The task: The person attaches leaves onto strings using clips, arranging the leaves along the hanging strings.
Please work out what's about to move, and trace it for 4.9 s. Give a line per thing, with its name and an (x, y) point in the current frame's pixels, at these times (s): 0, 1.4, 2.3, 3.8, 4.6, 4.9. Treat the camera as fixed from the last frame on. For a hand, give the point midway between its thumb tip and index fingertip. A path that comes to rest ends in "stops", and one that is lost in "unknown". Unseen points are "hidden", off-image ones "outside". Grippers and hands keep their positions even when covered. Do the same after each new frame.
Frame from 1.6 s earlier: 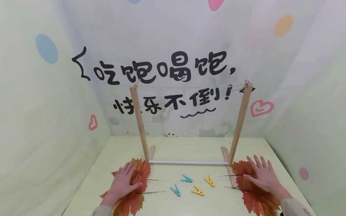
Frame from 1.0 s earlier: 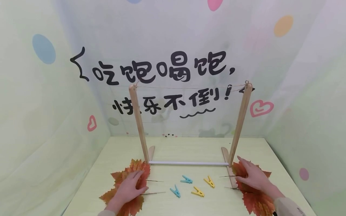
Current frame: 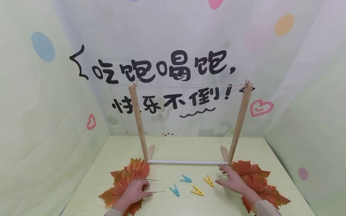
orange-red maple leaf: (120, 199) (121, 197) (120, 195) (139, 170) (153, 148) (154, 137)
yellow clothespin: (209, 181) (207, 179) (210, 177) (211, 162) (207, 157) (207, 155)
left hand: (147, 190) (145, 193) (144, 188) (143, 149) (151, 128) (151, 115)
right hand: (210, 171) (201, 180) (200, 176) (200, 161) (199, 157) (199, 155)

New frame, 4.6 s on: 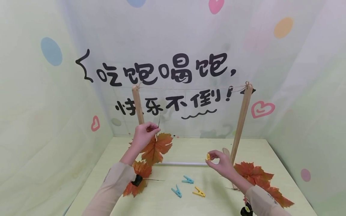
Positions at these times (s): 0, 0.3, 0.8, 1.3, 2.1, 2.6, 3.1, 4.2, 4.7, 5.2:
orange-red maple leaf: (155, 148) (156, 136) (159, 126) (158, 124) stops
yellow clothespin: (208, 157) (208, 156) (209, 154) (202, 142) (198, 124) (186, 109) (178, 93) (161, 85) stops
left hand: (154, 129) (153, 116) (152, 104) stops
right hand: (201, 158) (201, 156) (201, 152) (197, 140) (193, 122) (182, 108) (175, 92) (159, 83) stops

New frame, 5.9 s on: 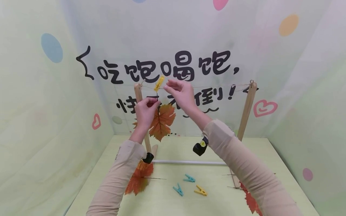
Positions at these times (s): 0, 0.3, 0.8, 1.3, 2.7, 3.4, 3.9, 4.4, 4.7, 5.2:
orange-red maple leaf: (159, 121) (160, 121) (154, 122) (151, 120) stops
left hand: (153, 100) (154, 100) (151, 101) (151, 107) (148, 160) (149, 175) stops
right hand: (160, 84) (168, 89) (183, 100) (195, 111) (210, 152) (204, 167) (197, 176) (192, 185) (191, 186) (190, 187)

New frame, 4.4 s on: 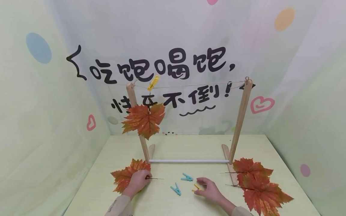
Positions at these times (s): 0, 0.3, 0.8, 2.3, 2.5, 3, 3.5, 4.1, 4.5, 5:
orange-red maple leaf: (130, 175) (130, 174) (130, 175) (142, 177) (145, 177) (153, 173) (163, 167) (170, 146) (173, 136) (176, 126)
yellow clothespin: (197, 188) (198, 189) (197, 188) (199, 183) (199, 180) (199, 176) (200, 173) (202, 170) stops
left hand: (147, 178) (147, 178) (145, 178) (150, 163) (153, 160) (158, 154) (163, 146) (167, 123) (167, 112) (171, 103)
right hand: (189, 184) (189, 186) (187, 187) (188, 181) (189, 179) (189, 175) (191, 171) (193, 167) (193, 167) (193, 164)

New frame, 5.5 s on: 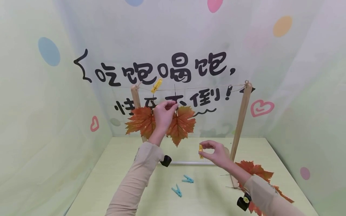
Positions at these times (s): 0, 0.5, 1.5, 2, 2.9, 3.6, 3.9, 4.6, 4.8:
yellow clothespin: (201, 151) (203, 127) (195, 96) (189, 89) (181, 84) (179, 86) stops
right hand: (193, 148) (196, 125) (190, 93) (185, 87) (179, 82) (175, 83) (175, 82) (177, 83) (180, 84)

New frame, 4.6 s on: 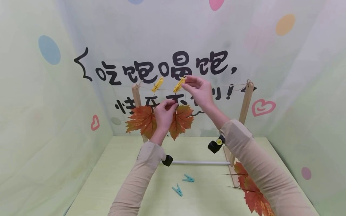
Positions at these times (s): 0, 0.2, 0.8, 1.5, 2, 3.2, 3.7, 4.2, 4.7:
left hand: (170, 102) (170, 103) (171, 107) (180, 118) (188, 130) (212, 165) (220, 174) (224, 180) (225, 185)
right hand: (178, 82) (181, 82) (191, 92) (208, 110) (221, 125) (235, 149) (236, 154) (234, 158) (233, 160)

